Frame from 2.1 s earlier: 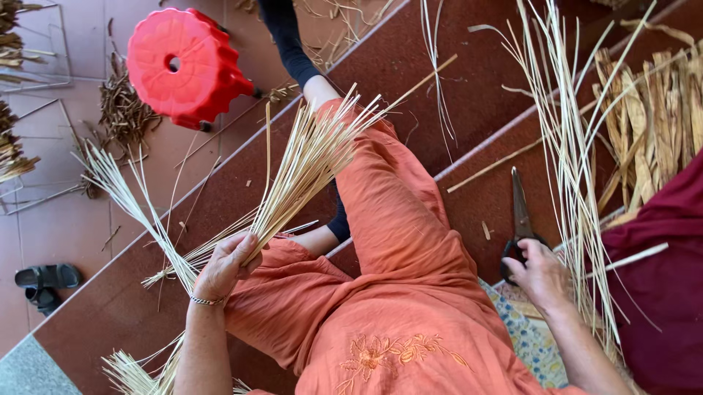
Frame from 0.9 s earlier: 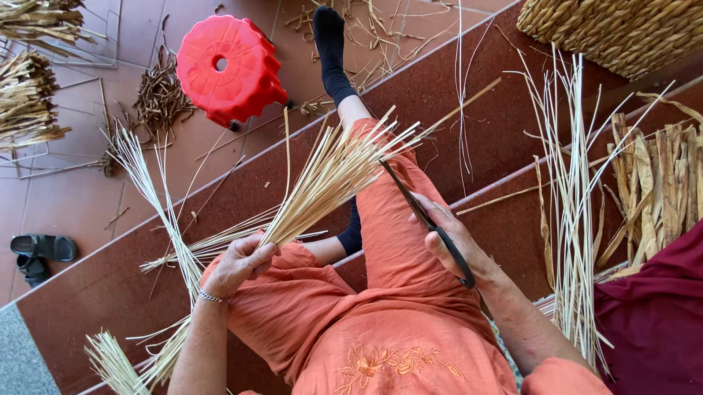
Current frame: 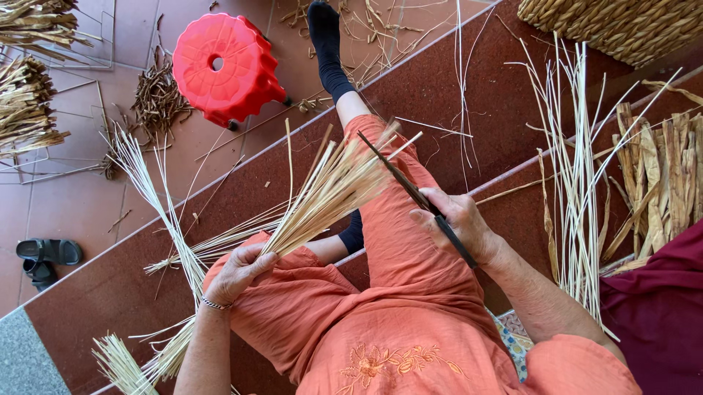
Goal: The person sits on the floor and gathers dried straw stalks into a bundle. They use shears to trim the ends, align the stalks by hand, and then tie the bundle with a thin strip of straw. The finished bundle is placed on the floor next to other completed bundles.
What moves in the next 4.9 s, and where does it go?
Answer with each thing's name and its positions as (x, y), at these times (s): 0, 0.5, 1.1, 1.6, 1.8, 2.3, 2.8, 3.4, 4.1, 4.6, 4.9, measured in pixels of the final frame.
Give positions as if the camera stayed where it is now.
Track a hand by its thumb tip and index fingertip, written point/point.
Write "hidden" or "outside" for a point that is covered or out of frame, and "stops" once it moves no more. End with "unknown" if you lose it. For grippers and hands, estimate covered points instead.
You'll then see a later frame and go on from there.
long bundle of pale straw stalks: (272, 245) (277, 248) (272, 240) (263, 241) (261, 240) (261, 239) (262, 237) (266, 239) (252, 225) (245, 221) (243, 226)
black-handled metal shears: (424, 203) (423, 199) (445, 176) (379, 216) (387, 203) (361, 215) (378, 195) (355, 207) (348, 205) (351, 211) (359, 208)
left hand: (273, 256)/(278, 265) (277, 262)/(284, 267) (277, 251)/(280, 255) (279, 242)/(276, 237) (276, 241)/(273, 235) (276, 236)/(273, 232) (276, 238)/(274, 233) (278, 240)/(277, 234) (243, 224)/(262, 242) (246, 226)/(256, 232) (252, 228)/(256, 227)
right hand: (413, 214)/(417, 197) (412, 215)/(413, 178) (445, 200)/(432, 168) (414, 211)/(360, 225) (419, 195)/(370, 213) (394, 215)/(342, 219) (411, 204)/(359, 198) (374, 206)/(343, 207) (352, 212)/(339, 207) (356, 214)/(340, 212) (365, 219)/(347, 205)

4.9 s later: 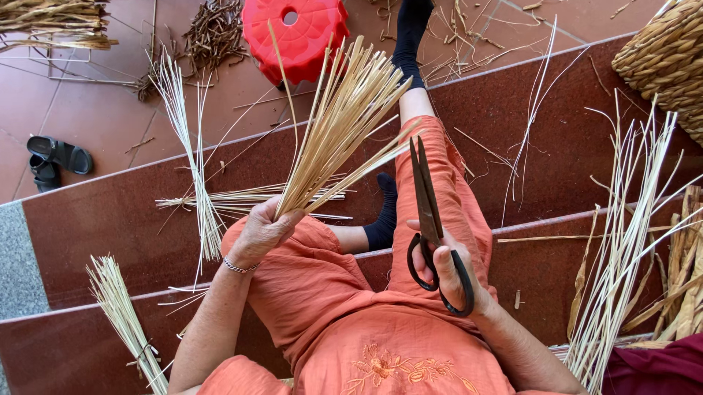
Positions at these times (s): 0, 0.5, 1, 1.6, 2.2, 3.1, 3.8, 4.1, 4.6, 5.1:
long bundle of pale straw stalks: (289, 206) (286, 208) (285, 208) (285, 209) (287, 214) (289, 216) (291, 218) (305, 201) (245, 226) (198, 179)
black-handled metal shears: (432, 230) (402, 230) (382, 239) (430, 205) (473, 190) (399, 224) (473, 175) (501, 144) (474, 150) (474, 150)
left hand: (298, 212)/(302, 211) (297, 215)/(301, 212) (300, 216)/(302, 210) (294, 215)/(301, 217) (296, 221)/(303, 221) (295, 220)/(304, 218) (286, 211)/(298, 225) (309, 205)/(311, 211) (305, 195)/(295, 195) (297, 175)/(292, 178)
right hand: (443, 248)/(412, 221) (419, 232)/(391, 225) (413, 238)/(361, 245) (470, 222)/(405, 194) (498, 209)/(438, 182) (436, 232)/(377, 221) (484, 178)/(454, 169) (474, 150)/(506, 139) (477, 144)/(484, 145) (341, 196)/(341, 186)

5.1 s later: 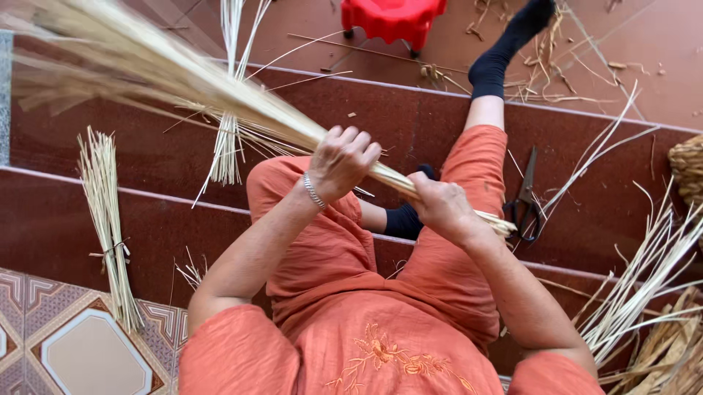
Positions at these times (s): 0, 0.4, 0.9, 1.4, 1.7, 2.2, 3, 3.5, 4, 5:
long bundle of pale straw stalks: (269, 113) (399, 22) (400, 50) (288, 38) (269, 76) (315, 96) (298, 103) (308, 100) (303, 103) (387, 118)
left hand: (376, 153)/(370, 154) (400, 127)/(382, 101) (425, 91)/(425, 89) (355, 58)/(360, 57) (307, 70)/(310, 68) (363, 84)/(389, 58) (335, 97)/(365, 69) (342, 103)/(381, 83) (357, 90)/(387, 73) (340, 90)/(365, 76)
right hand: (406, 192)/(410, 181) (404, 137)/(402, 147) (398, 128)/(400, 123) (377, 122)/(387, 109) (406, 125)/(428, 132) (371, 83)/(393, 44) (349, 98)/(355, 69) (359, 95)/(372, 63) (393, 89)/(416, 40) (381, 104)/(400, 64)

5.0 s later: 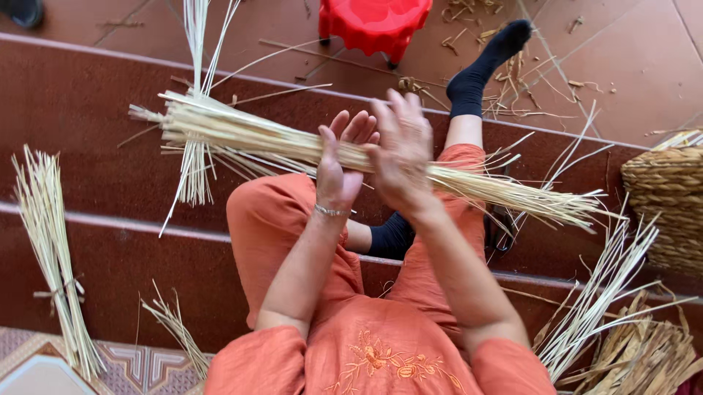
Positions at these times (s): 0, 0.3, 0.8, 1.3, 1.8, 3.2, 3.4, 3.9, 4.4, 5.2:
long bundle of pale straw stalks: (368, 159) (352, 183) (353, 180) (368, 169) (379, 167) (415, 176) (404, 190) (421, 192) (436, 184) (404, 178)
left hand: (319, 129)/(344, 113) (289, 158)/(319, 112) (297, 164)/(327, 125) (315, 158)/(354, 128) (331, 142)/(367, 124) (300, 135)/(335, 102) (280, 153)/(303, 103) (303, 159)/(317, 117) (306, 160)/(334, 121) (284, 133)/(311, 151)
right hand: (364, 149)/(381, 110) (293, 155)/(317, 117) (310, 172)/(316, 136) (329, 152)/(335, 121) (339, 136)/(350, 98) (309, 118)/(325, 72) (296, 158)/(305, 111) (312, 160)/(312, 121) (324, 148)/(321, 118) (378, 202)/(391, 135)

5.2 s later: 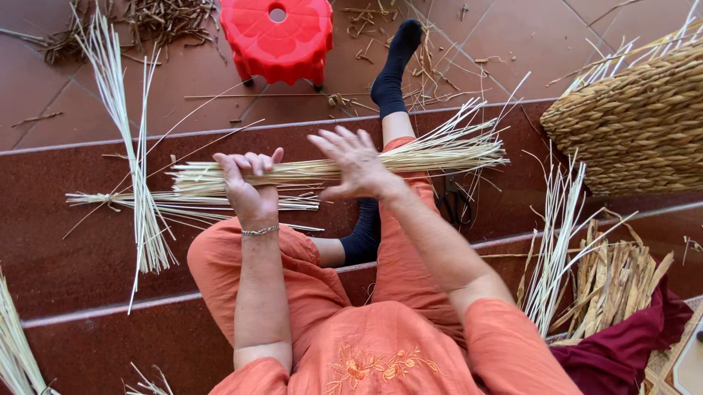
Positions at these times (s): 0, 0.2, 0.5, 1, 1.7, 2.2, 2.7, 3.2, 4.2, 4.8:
long bundle of pale straw stalks: (338, 170) (336, 167) (328, 178) (318, 176) (315, 180) (312, 179) (300, 166) (317, 142) (328, 154) (333, 140)
left hand: (215, 159)/(245, 169) (199, 160)/(227, 151) (298, 157)/(301, 137) (287, 178)/(314, 144) (261, 171)/(287, 144) (265, 162)/(285, 136) (256, 144)/(285, 157) (294, 178)/(291, 172) (213, 116)/(204, 122) (199, 126)/(201, 132)
right hand: (324, 199)/(316, 136) (345, 172)/(347, 159) (322, 185)/(329, 174) (289, 163)/(299, 127) (278, 185)/(270, 156) (279, 175)/(276, 144) (344, 167)/(344, 149) (359, 146)/(365, 144) (364, 156)/(367, 149) (356, 156)/(367, 155)

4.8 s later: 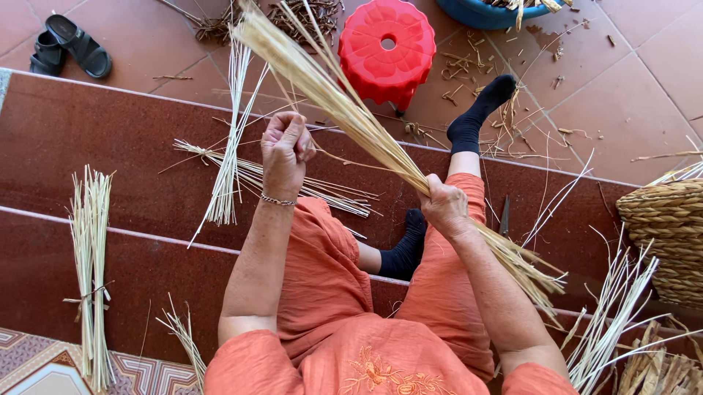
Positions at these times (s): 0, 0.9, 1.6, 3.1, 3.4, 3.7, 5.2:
long bundle of pale straw stalks: (401, 165) (399, 165) (370, 165) (347, 175) (349, 174) (344, 175) (336, 168)
left hand: (297, 116)/(297, 122) (301, 130)/(308, 129) (344, 130)/(360, 135) (319, 144)/(327, 144) (332, 151)/(340, 153) (325, 150)/(336, 152) (341, 156)/(357, 162)
right hand: (417, 185)/(428, 188) (412, 196)/(413, 197) (408, 167)/(406, 131) (525, 149)/(532, 146) (390, 174)/(390, 173) (401, 163)/(400, 168) (438, 6)/(430, 13)

